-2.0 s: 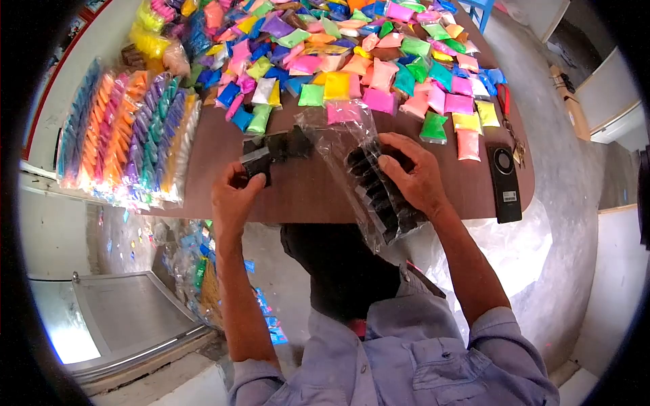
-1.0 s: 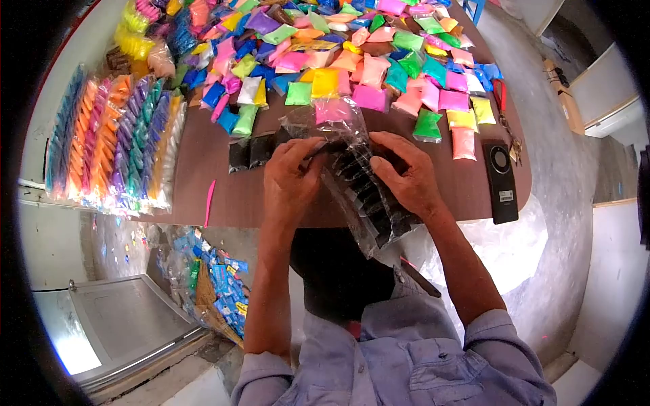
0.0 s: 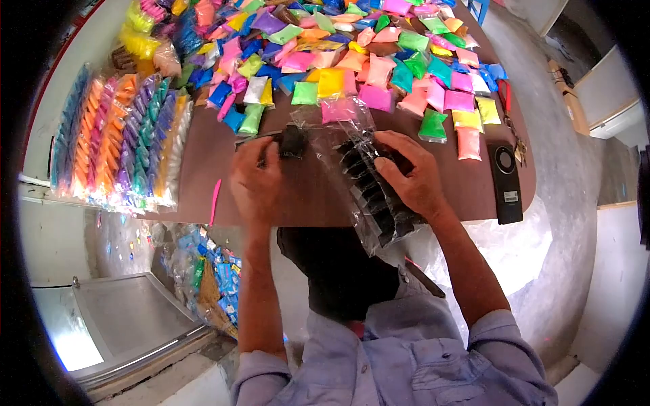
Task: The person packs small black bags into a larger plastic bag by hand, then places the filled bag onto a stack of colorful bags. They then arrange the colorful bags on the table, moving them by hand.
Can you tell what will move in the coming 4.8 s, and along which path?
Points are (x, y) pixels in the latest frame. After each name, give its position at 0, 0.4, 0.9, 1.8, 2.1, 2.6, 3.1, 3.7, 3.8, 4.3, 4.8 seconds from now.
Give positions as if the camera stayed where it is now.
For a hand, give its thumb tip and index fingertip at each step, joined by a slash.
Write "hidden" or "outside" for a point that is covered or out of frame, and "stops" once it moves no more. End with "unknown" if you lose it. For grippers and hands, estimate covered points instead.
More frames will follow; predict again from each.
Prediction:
small black packet: (244, 146) (240, 163) (253, 164) (339, 134) (344, 134) hidden hidden hidden hidden hidden hidden
small black packet: (269, 147) (269, 147) (269, 147) (269, 147) (269, 147) (269, 147) (269, 147) (269, 147) (269, 147) (259, 149) (253, 151)
left hand: (274, 148)/(269, 138) (243, 161)/(223, 149) (261, 160)/(250, 153) (326, 141)/(333, 120) (334, 141)/(340, 121) (328, 142)/(334, 120) (314, 165)/(308, 157) (311, 176)/(301, 163) (307, 178)/(298, 165) (258, 153)/(244, 141) (268, 161)/(259, 147)

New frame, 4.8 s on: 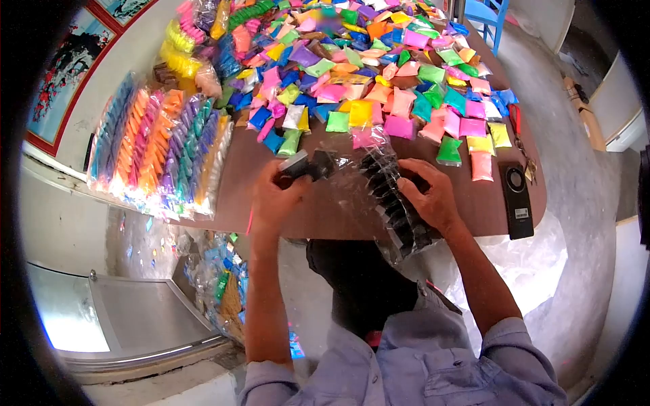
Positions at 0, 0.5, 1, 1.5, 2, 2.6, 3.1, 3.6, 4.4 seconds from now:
small black packet: (297, 167) (348, 148) (356, 154) (364, 150) hidden hidden hidden hidden hidden
small black packet: (322, 163) (322, 163) (322, 163) (322, 163) (322, 163) (314, 183) (337, 145) (350, 146) (364, 139)
left hand: (306, 178)/(299, 167) (350, 157)/(343, 141) (343, 160)/(345, 151) (351, 155)/(355, 142) (311, 160)/(305, 150) (310, 191)/(302, 175) (333, 153)/(329, 145) (339, 154)/(338, 142) (351, 149)/(354, 137)

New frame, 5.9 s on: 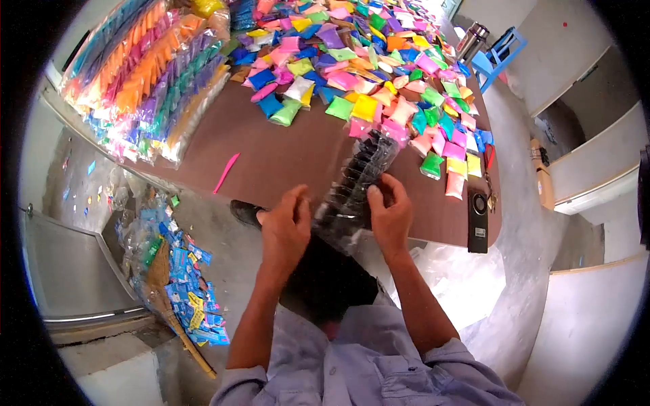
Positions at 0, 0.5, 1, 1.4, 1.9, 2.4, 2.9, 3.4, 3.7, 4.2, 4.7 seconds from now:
clear plastic bag of black packets: (355, 187) (338, 165) (338, 165) (338, 165) (338, 165) (338, 165) (338, 165) (342, 161) (343, 163) (338, 167) (332, 169)
left hand: (308, 205)/(303, 189) (270, 136)/(267, 135) (267, 135)/(268, 138) (275, 143)/(268, 141) (277, 146)/(272, 155) (272, 142)/(264, 152) (269, 145)/(257, 139) (319, 191)/(304, 142) (315, 196)/(305, 150) (303, 203)/(289, 157) (295, 205)/(280, 159)
right hand: (372, 187)/(380, 178) (408, 199)/(413, 189) (417, 200)/(420, 192) (416, 201)/(420, 192) (417, 170)/(425, 153) (393, 165)/(401, 150) stops

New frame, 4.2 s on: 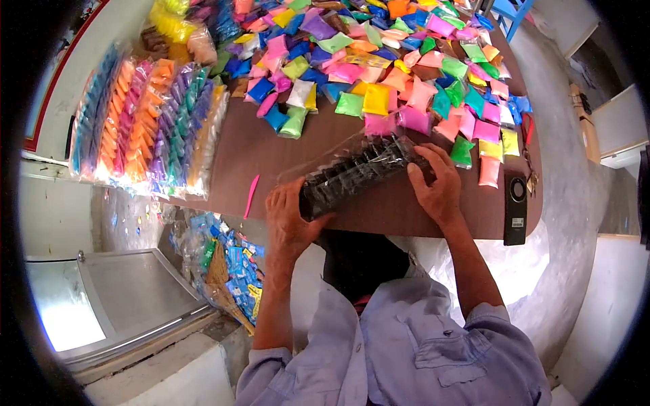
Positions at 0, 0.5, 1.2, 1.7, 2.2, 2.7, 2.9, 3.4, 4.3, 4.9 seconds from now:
left hand: (327, 216)/(303, 177) (320, 219)/(295, 181) (320, 221)/(295, 184) (325, 219)/(299, 179) (330, 219)/(310, 183) (336, 217)/(304, 173) (342, 212)/(317, 172) (348, 209)/(323, 165) (359, 204)/(333, 165) (368, 200)/(341, 158)

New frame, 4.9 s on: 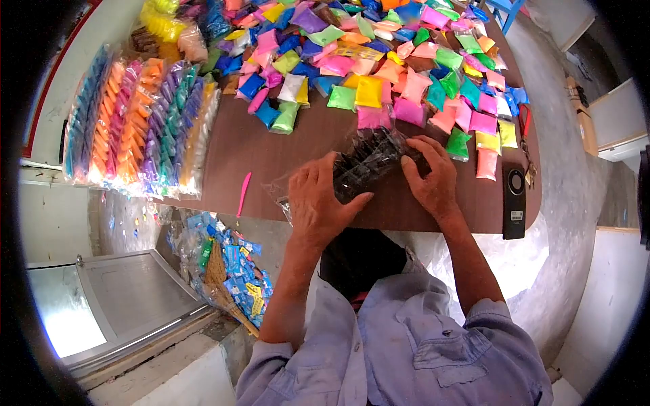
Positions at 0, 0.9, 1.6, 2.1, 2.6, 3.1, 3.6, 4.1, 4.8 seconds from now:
left hand: (363, 195)/(334, 153) (374, 193)/(351, 156) (389, 187)/(366, 147) (390, 164)/(359, 127) (395, 179)/(371, 129) (398, 176)/(381, 133) (397, 167)/(393, 132) (403, 175)/(400, 136) (402, 178)/(406, 142)
right hand: (406, 159)/(412, 142) (407, 159)/(413, 142) (407, 159)/(412, 143) (408, 158)/(412, 142) (410, 158)/(414, 141) (410, 157)/(413, 142) (409, 159)/(413, 141) (404, 131)/(409, 130) (407, 130)/(407, 131)

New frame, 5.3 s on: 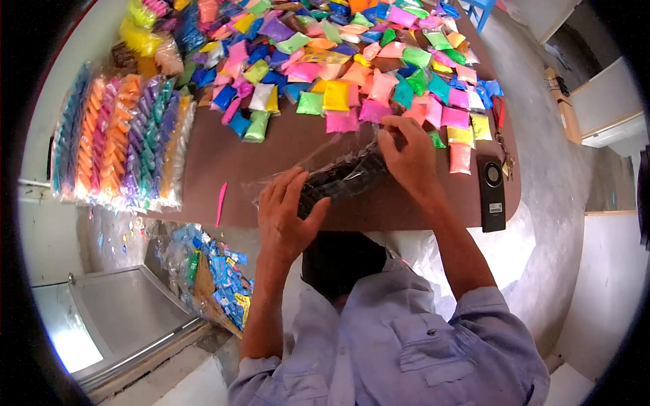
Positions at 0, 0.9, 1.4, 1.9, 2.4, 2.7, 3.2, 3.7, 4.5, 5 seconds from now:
clear plastic bag of black packets: (333, 180) (322, 187) (318, 183) (319, 180) (321, 179) (322, 179) (316, 182) (315, 183) (308, 187) (304, 189)
left hand: (321, 201)/(305, 174) (304, 196)/(300, 190) (292, 197)/(296, 186) (308, 193)/(302, 185) (303, 179)/(301, 175) (303, 175)/(301, 168) (301, 176)/(301, 168) (291, 185)/(290, 177) (269, 186)/(265, 178) (270, 184)/(267, 178)
right hand: (382, 134)/(386, 122) (354, 177)/(351, 168) (347, 178)/(343, 167) (342, 166)/(341, 161) (338, 161)/(342, 158) (340, 160)/(343, 157) (321, 172)/(315, 152) (319, 177)/(320, 171) (315, 171)/(319, 168) (312, 172)/(319, 167)

